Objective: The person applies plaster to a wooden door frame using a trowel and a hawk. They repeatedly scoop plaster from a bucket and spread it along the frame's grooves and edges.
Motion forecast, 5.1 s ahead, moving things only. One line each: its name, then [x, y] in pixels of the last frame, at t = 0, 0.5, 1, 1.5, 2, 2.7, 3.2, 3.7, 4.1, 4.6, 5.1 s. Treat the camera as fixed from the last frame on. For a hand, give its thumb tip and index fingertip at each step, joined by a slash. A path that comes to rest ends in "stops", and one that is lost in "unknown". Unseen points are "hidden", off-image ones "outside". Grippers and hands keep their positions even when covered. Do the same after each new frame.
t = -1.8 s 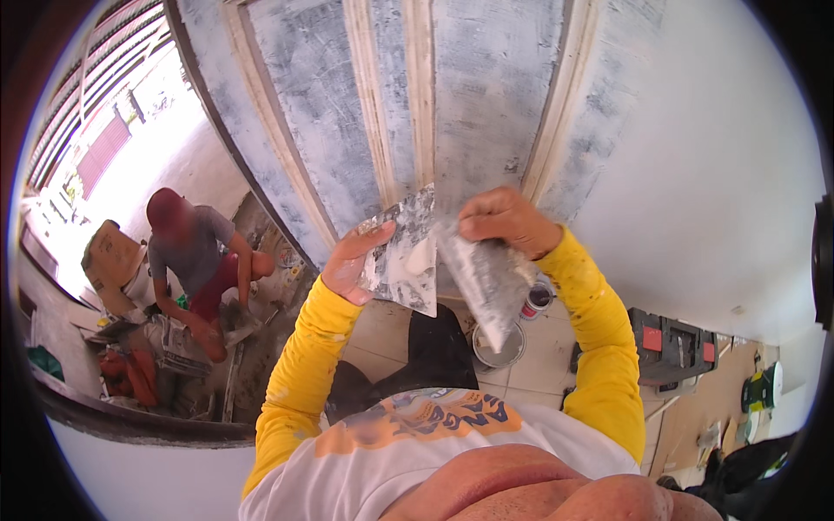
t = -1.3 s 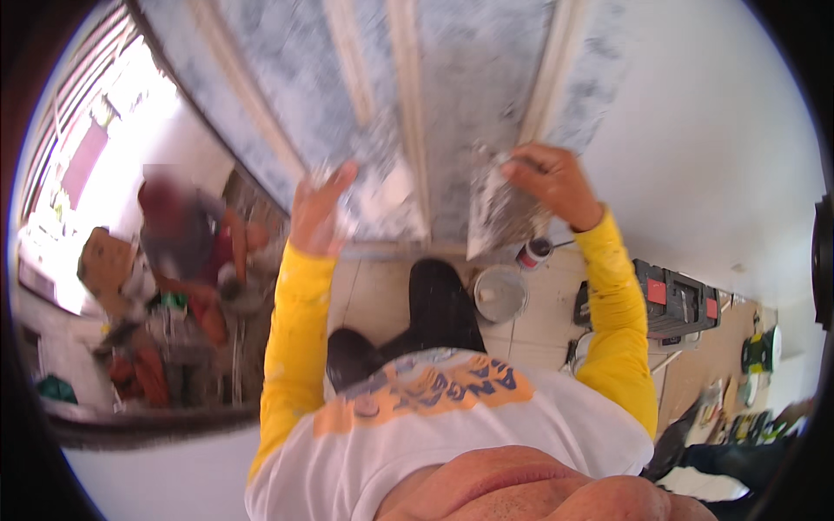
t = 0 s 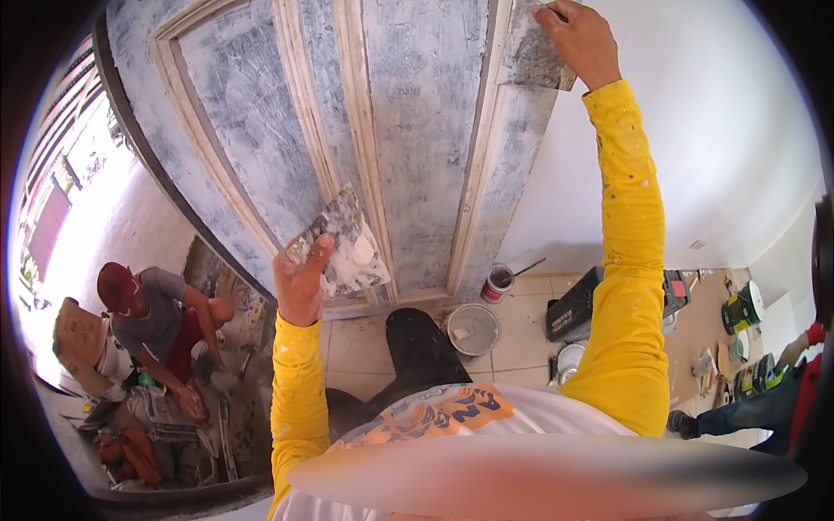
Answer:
metal putty blade with plaster blob: [345, 247] [351, 254] [354, 256] [372, 255] [373, 218] [392, 211] [387, 221] [381, 230] [367, 239] stops
metal putty blade with smeared edge: [537, 52] [548, 53] [537, 57] [544, 50] [465, 258] [466, 231] [527, 95] [517, 93] [519, 93] [516, 87] [518, 84]
left hand: [328, 248]/[328, 227] [334, 247]/[337, 236] [337, 248]/[339, 239] [356, 244]/[355, 230] [348, 225]/[348, 191] [377, 212]/[374, 195] [368, 212]/[368, 200] [365, 229]/[362, 213] [349, 244]/[344, 221] [339, 269]/[342, 226] [342, 254]/[342, 224]
right hand: [544, 11]/[554, 24] [554, 8]/[568, 24] [539, 14]/[554, 26] outside/[558, 10] [445, 206]/[451, 213] [461, 202]/[472, 204] [528, 58]/[537, 62] [520, 54]/[535, 62] [524, 54]/[536, 66] [524, 49]/[534, 63] [528, 44]/[538, 56]

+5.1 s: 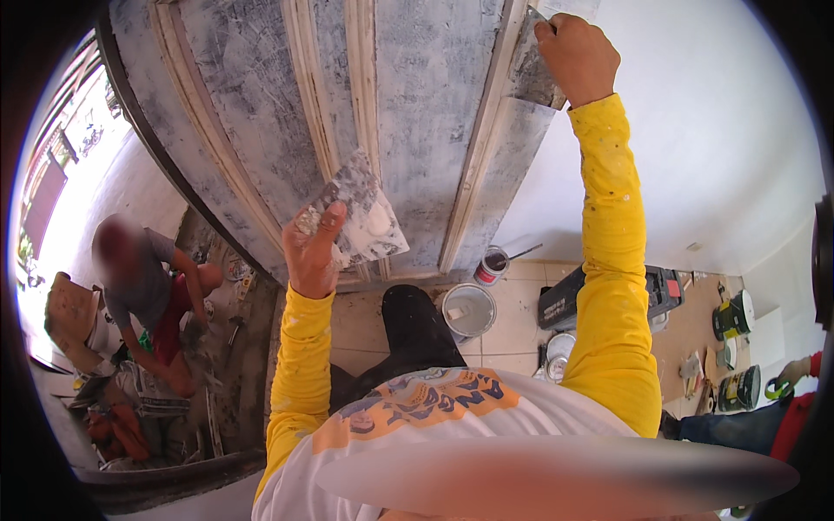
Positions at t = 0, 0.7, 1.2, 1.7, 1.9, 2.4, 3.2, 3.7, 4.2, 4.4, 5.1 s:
metal putty blade with plaster blob: [361, 215] [364, 218] [356, 223] [355, 217] [359, 219] [350, 230] [343, 244] [355, 235] [332, 287] [321, 304] [314, 278]
metal putty blade with smeared edge: [534, 65] [545, 65] [553, 51] [561, 28] [551, 30] [533, 145] [490, 176] [467, 144] [444, 289] [452, 303] [420, 306]
left hand: [337, 228]/[339, 196] [344, 214]/[342, 201] [331, 236]/[335, 203] [335, 231]/[337, 206] [332, 238]/[342, 208] [324, 251]/[332, 217] [325, 254]/[331, 231] [345, 262]/[336, 224] [313, 276]/[323, 267] [304, 293]/[315, 285] [295, 263]/[312, 253]
right hand: [548, 26]/[557, 39] [555, 26]/[565, 41] [561, 9]/[576, 25] outside outside [538, 114]/[543, 119] [502, 156]/[507, 159] [490, 128]/[491, 126] [436, 255]/[433, 263] [449, 279]/[442, 286] [430, 293]/[417, 289]

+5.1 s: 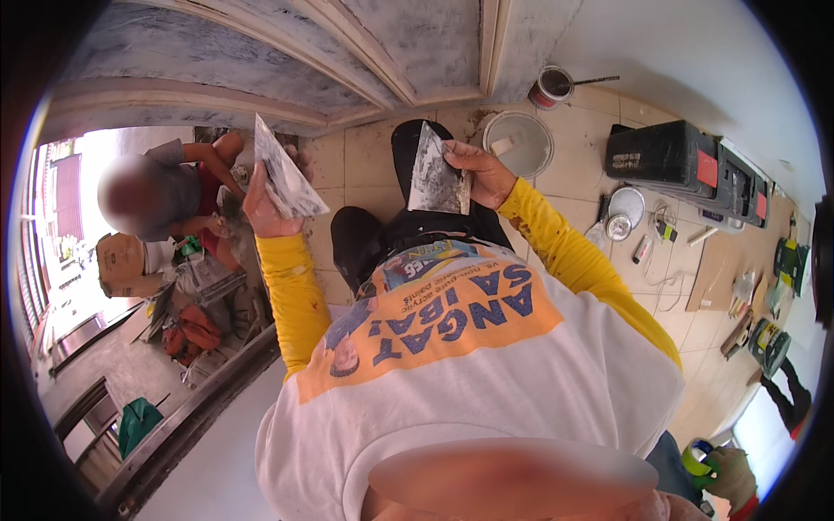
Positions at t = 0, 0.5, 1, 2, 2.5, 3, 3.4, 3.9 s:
metal putty blade with plaster blob: [284, 173] [229, 56] [243, 34] [233, 70] [229, 72] [248, 67] [242, 97] [196, 160]
metal putty blade with smeared edge: [439, 172] [493, 136] [412, 130] [323, 113] [327, 52] [335, 25] [283, 61] [242, 16]
left hand: [255, 167]/[274, 144] [177, 63]/[206, 18] [209, 51]/[208, 25] [219, 80]/[229, 61] [212, 84]/[216, 70] [245, 95]/[221, 68] [241, 130]/[215, 107] [215, 187]/[172, 161]
right hand: [452, 154]/[435, 146] [509, 120]/[497, 94] [441, 107]/[434, 88] [318, 89]/[336, 69] [322, 30]/[343, 12] outside [314, 35]/[313, 25] [275, 18]/[266, 17]

